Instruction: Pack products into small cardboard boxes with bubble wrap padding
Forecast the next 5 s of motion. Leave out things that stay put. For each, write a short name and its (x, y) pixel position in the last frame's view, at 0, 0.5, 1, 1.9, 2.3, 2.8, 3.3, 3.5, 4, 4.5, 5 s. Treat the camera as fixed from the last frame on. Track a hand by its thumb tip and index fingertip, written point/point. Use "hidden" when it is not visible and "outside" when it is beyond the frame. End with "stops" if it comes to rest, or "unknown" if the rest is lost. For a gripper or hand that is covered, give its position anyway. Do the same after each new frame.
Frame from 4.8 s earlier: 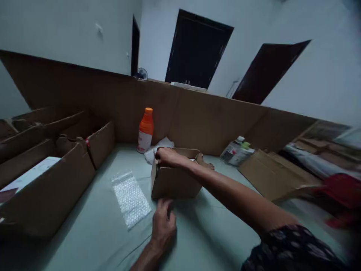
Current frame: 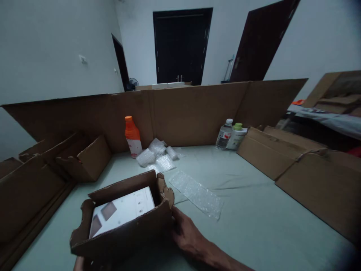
cardboard box with white product: (124, 220) (122, 180) (122, 179) (121, 183) stops
bubble wrap sheet: (196, 193) (196, 193) (196, 193) (196, 193) (193, 190) (191, 199) (198, 222) (198, 217) (194, 203) (186, 197) (192, 216)
bubble wrap sheet: (165, 163) (165, 163) (164, 163) (178, 217) (174, 221) (190, 258) (201, 235) (200, 227) (196, 212) (186, 203) (193, 222)
right hand: (168, 230)/(161, 205) (164, 175)/(157, 170) (161, 155)/(163, 158) (193, 245)/(188, 236) (215, 215)/(205, 207) (209, 226)/(200, 239) (201, 208)/(200, 207) (204, 207)/(203, 193) (225, 231)/(219, 221) (204, 225)/(197, 220) (210, 237)/(200, 227)

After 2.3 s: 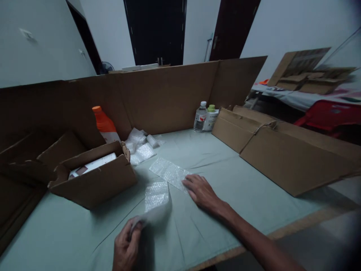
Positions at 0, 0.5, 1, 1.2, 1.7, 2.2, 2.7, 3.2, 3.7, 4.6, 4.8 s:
bubble wrap sheet: (172, 173) (167, 180) (175, 198) (176, 195) (170, 185) (165, 180) (170, 194) (171, 192) (175, 202) (164, 202) (156, 160)
bubble wrap sheet: (155, 203) (167, 230) (179, 209) (179, 203) (174, 192) (167, 185) (173, 199) (172, 196) (176, 202) (165, 202) (156, 160)
left hand: (137, 223)/(140, 219) (154, 267)/(166, 250) (180, 244)/(194, 234) (182, 242)/(193, 233) (171, 192)/(174, 195) (163, 192)/(161, 180) (168, 216)/(169, 196) (165, 216)/(166, 199) (161, 206)/(164, 194) (143, 210)/(140, 191) (130, 196)/(133, 186)
right hand: (190, 191)/(182, 186) (179, 201)/(175, 214) (177, 187)/(176, 187) (181, 186)/(180, 174) (194, 202)/(189, 196) (181, 201)/(175, 199) (184, 210)/(176, 203) (180, 210)/(171, 205) (182, 222)/(174, 212) (154, 206)/(153, 202) (136, 164)/(136, 160)

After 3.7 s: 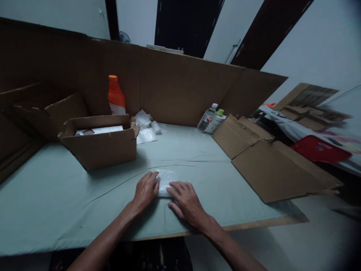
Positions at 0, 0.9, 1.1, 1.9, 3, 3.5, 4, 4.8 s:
cardboard box with white product: (100, 142) (100, 142) (100, 142) (100, 142) (110, 140) (149, 164) (162, 154) (218, 134)
bubble wrap sheet: (165, 184) (157, 182) (161, 144) hidden hidden (176, 154) (176, 154) hidden
bubble wrap sheet: (165, 184) (157, 182) (161, 144) hidden hidden (176, 154) (176, 154) hidden
left hand: (156, 182)/(160, 174) (143, 179)/(140, 165) (131, 167)/(133, 160) (132, 169)/(137, 164) (94, 150)/(89, 144) (121, 180)/(117, 171) (153, 161)/(145, 154) (181, 174)/(184, 170)
right hand: (172, 198)/(166, 189) (155, 178)/(152, 176) (150, 137)/(148, 134) (126, 127)/(126, 127) (133, 143)/(135, 138) (171, 183)/(174, 163) (186, 172)/(196, 145) (215, 167)/(213, 161)

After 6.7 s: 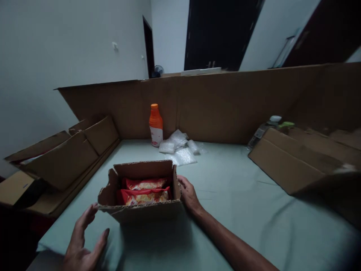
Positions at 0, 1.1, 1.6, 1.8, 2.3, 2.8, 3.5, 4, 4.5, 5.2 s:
cardboard box with red snack packets: (144, 193) (155, 164) stops
bubble wrap sheet: (184, 157) (193, 164) (209, 188) (208, 196) (237, 229) (236, 210) (206, 247) (199, 240) (202, 213) (202, 223)
left hand: (105, 228)/(89, 206) (146, 183)/(137, 175) (141, 206)/(129, 191) (173, 237)/(170, 214) (198, 247)/(204, 247) (174, 229)/(179, 229) (184, 251)/(180, 231) outside/(190, 262) (189, 218)/(193, 224) (188, 241)/(193, 226)
right hand: (175, 181)/(172, 178) (203, 172)/(200, 174) (225, 189)/(222, 198) (218, 206)/(214, 208) (265, 217)/(266, 225) (259, 210)/(262, 208) (210, 189)/(204, 186) (197, 206)/(190, 197) (233, 252)/(225, 238) (221, 258)/(212, 243)

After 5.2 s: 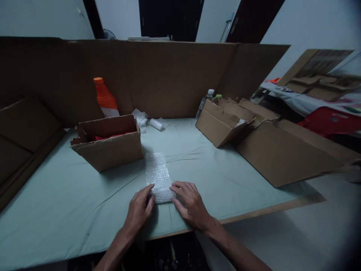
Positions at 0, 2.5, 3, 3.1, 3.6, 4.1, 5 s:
cardboard box with red snack packets: (108, 143) (98, 138) (77, 136) (76, 136) (51, 134) (98, 143) (135, 178)
bubble wrap sheet: (159, 179) hidden (112, 145) (114, 145) (110, 148) (120, 158) (143, 183)
left hand: (151, 196)/(155, 185) (101, 161)/(101, 154) (100, 164)/(101, 158) (99, 165)/(101, 158) (98, 166)/(87, 156) (95, 157)/(87, 150) (108, 194)/(106, 187)

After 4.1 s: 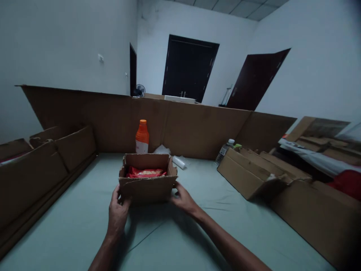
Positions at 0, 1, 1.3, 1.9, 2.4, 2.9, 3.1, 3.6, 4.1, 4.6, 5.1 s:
cardboard box with red snack packets: (148, 181) (160, 221) (205, 222) (320, 236) (276, 212) stops
cardboard box with white-and-red snack bags: (31, 175) (31, 175) (31, 175) (31, 175) (31, 175) (31, 175) (31, 175) (59, 197) (133, 210) (139, 188) (141, 175)
bubble wrap sheet: (154, 198) (181, 237) (181, 237) hidden hidden hidden hidden hidden hidden hidden hidden
left hand: (128, 191)/(120, 182) (141, 245)/(134, 234) unknown
right hand: (170, 195)/(168, 179) outside/(211, 212) outside/(258, 232) (338, 268)/outside outside/(248, 259) (167, 208)/(164, 197) (159, 205)/(156, 196) (160, 205)/(157, 196) (166, 203)/(161, 199) (168, 187)/(158, 192) (180, 165)/(181, 160)

